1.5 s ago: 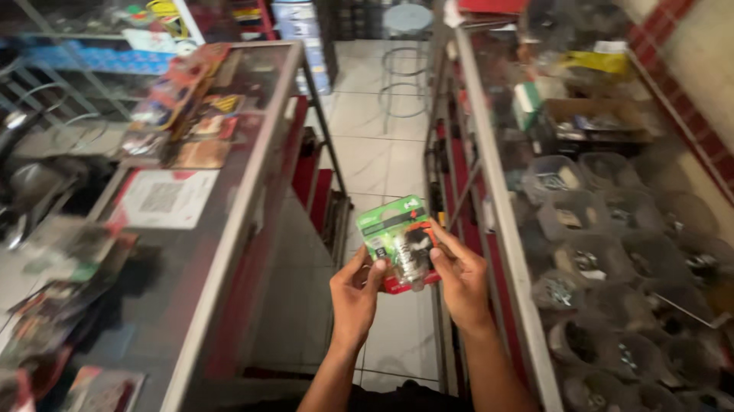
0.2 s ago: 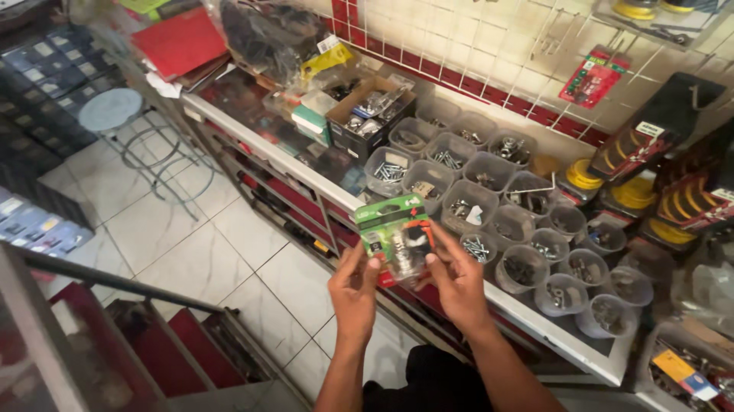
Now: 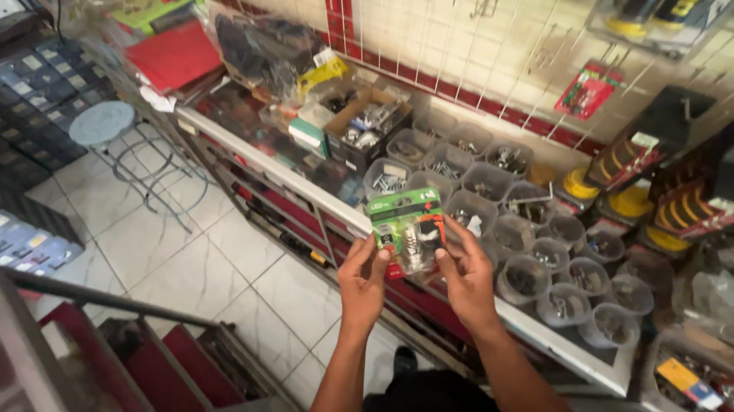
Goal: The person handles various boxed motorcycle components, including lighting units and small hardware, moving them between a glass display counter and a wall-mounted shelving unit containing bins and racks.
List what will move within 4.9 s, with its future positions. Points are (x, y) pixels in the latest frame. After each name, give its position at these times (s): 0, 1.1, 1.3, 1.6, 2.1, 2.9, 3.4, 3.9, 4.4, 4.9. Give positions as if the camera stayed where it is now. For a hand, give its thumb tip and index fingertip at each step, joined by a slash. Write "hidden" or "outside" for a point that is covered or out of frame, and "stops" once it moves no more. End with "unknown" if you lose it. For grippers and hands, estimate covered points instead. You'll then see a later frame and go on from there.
green LED bulb blister pack: (409, 233) (499, 102) (494, 100) (502, 98) (515, 78) (521, 70) (521, 71) (521, 67) (535, 68) (535, 68)
left hand: (386, 250)/(383, 231) (488, 81)/(486, 67) (483, 74)/(481, 61) (484, 70)/(488, 55) (489, 53)/(488, 45) (496, 47)/(492, 46) (498, 48)/(490, 46) (494, 60)/(488, 50) (480, 95)/(476, 79) (442, 159)/(441, 140)
right hand: (437, 251)/(444, 215) (529, 109)/(530, 97) (518, 105)/(521, 92) (516, 99)/(525, 92) (524, 78)/(529, 76) (507, 75)/(527, 50) (505, 75)/(529, 41) (504, 81)/(533, 42) (493, 116)/(513, 84) (449, 175)/(454, 147)

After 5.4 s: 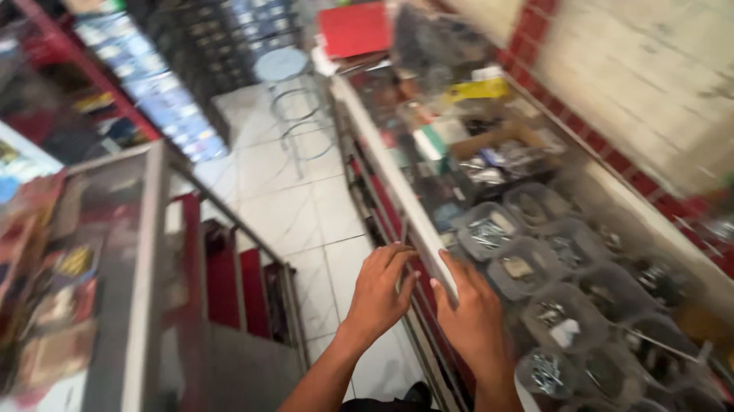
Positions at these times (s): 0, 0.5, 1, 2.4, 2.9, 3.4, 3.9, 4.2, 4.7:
left hand: (415, 277)/(414, 254) (324, 391)/(310, 370) outside unknown
right hand: (436, 283)/(442, 253) (348, 392)/(342, 356) outside outside outside outside unknown

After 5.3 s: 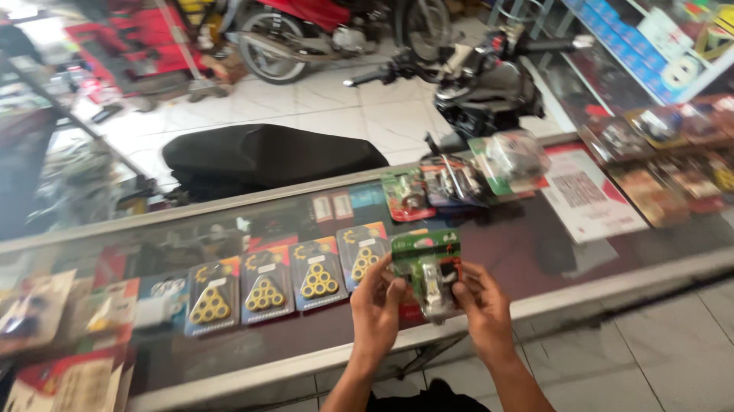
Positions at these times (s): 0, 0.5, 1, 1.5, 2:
green LED bulb blister pack: (428, 272) (563, 375) outside outside outside
left hand: (401, 281)/(393, 255) (502, 383)/(502, 352) outside/(596, 402) outside outside
right hand: (455, 281)/(453, 262) (570, 394)/(561, 374) outside outside outside

